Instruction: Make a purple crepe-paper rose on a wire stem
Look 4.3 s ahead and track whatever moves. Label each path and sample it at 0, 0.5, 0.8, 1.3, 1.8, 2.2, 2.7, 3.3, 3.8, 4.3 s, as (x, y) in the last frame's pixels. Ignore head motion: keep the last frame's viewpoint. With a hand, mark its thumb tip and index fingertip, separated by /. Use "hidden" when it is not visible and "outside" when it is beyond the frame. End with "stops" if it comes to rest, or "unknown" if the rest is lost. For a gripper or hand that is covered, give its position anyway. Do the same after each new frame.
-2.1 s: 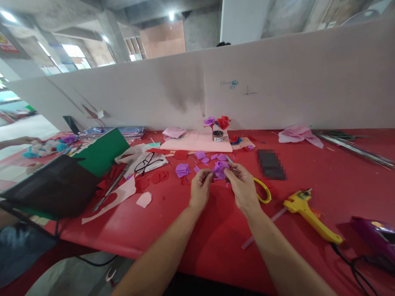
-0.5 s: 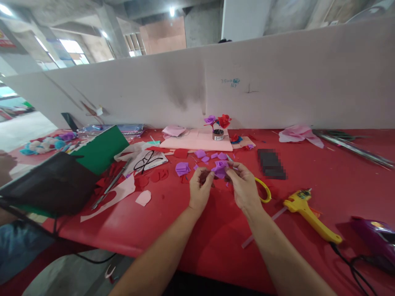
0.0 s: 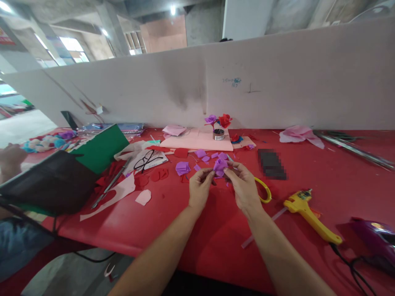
right hand: (223, 168)/(226, 163) (223, 168)/(226, 163) (221, 170)/(225, 163) (223, 171)/(226, 163) (223, 177)/(227, 162) (223, 178)/(226, 159) (225, 178)/(227, 159) (219, 175)/(224, 165) (215, 174)/(218, 172) (216, 175)/(218, 171)

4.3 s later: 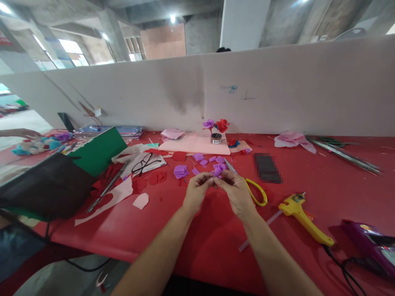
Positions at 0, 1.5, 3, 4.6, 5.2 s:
purple crepe-paper rose on wire stem: (218, 171) (219, 170) (215, 172) hidden (172, 165)
right hand: (214, 178)/(216, 175) (216, 176)/(220, 172) (213, 180)/(217, 177) (212, 187)/(210, 183) (207, 184)/(207, 180)

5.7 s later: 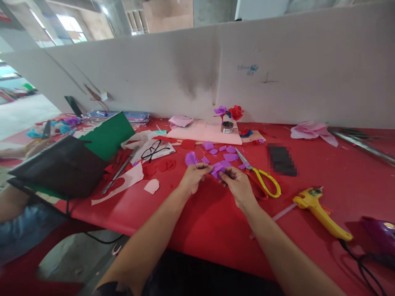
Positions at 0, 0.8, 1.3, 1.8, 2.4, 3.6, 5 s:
purple crepe-paper rose on wire stem: (192, 158) (191, 157) (185, 156) (219, 178) (224, 188) (228, 185) (229, 185)
yellow hot glue gun: (315, 206) (315, 206) (315, 206) (315, 206) (313, 203) (258, 222) (264, 211)
purple crepe-paper petal: (221, 168) (223, 166) (220, 168) (234, 184) (234, 184) (223, 204) (225, 203)
purple crepe-paper petal: (215, 173) (214, 175) (198, 162) (195, 166) stops
left hand: (216, 167)/(212, 170) (211, 169)/(208, 172) (203, 161)/(203, 160) (225, 180)/(230, 181) (223, 200)/(224, 196) (221, 201)/(222, 196) (221, 200)/(221, 196)
right hand: (218, 172)/(220, 173) (221, 171)/(218, 169) (222, 169)/(226, 170) (243, 192)/(242, 196) (314, 217)/(318, 201) (249, 227)/(260, 241) (255, 217)/(276, 241)

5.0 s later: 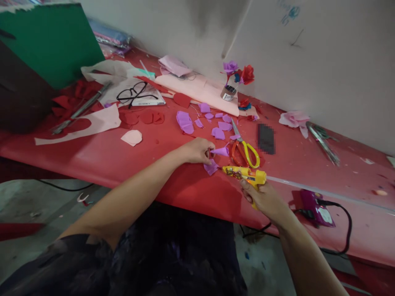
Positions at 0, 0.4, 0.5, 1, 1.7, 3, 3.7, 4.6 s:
purple crepe-paper rose on wire stem: (221, 151) (221, 151) (221, 151) (219, 146) (227, 136) (227, 126) (229, 130) (231, 131)
yellow hot glue gun: (249, 177) (249, 175) (249, 175) (280, 172) (281, 176) stops
purple crepe-paper petal: (211, 167) (211, 167) (211, 167) (215, 158) (215, 158) (233, 136) (230, 137) (230, 136)
left hand: (209, 164)/(210, 160) (209, 164)/(210, 160) (209, 164)/(211, 160) (211, 160)/(213, 157) (226, 149)/(228, 137) (229, 136)/(228, 138) (232, 147)/(233, 148) (226, 146)/(230, 145)

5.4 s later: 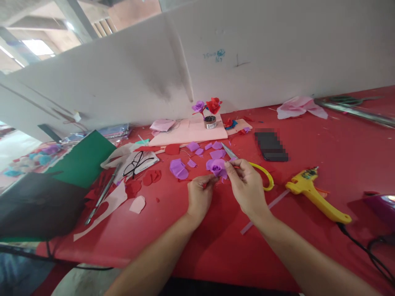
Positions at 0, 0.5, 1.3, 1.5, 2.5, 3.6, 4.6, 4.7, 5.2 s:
left hand: (217, 179)/(222, 177) (213, 176)/(218, 175) (210, 176)/(217, 173) (210, 176)/(217, 172) (209, 177)/(218, 181) (211, 179)/(221, 180) (209, 175)/(216, 175) (208, 176)/(216, 176) (205, 178)/(215, 175)
right hand: (226, 163)/(227, 167) (232, 167)/(230, 157) (215, 179)/(212, 166) (215, 178)/(213, 165) (216, 178)/(214, 167) (218, 185)/(215, 163) (214, 179)/(214, 171) (215, 179)/(214, 172) (213, 178)/(212, 169)

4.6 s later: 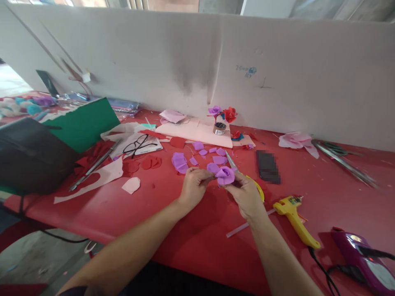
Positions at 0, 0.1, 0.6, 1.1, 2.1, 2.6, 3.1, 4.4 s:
purple crepe-paper rose on wire stem: (225, 175) (225, 175) (226, 174) (228, 176) (216, 169) (220, 170) stops

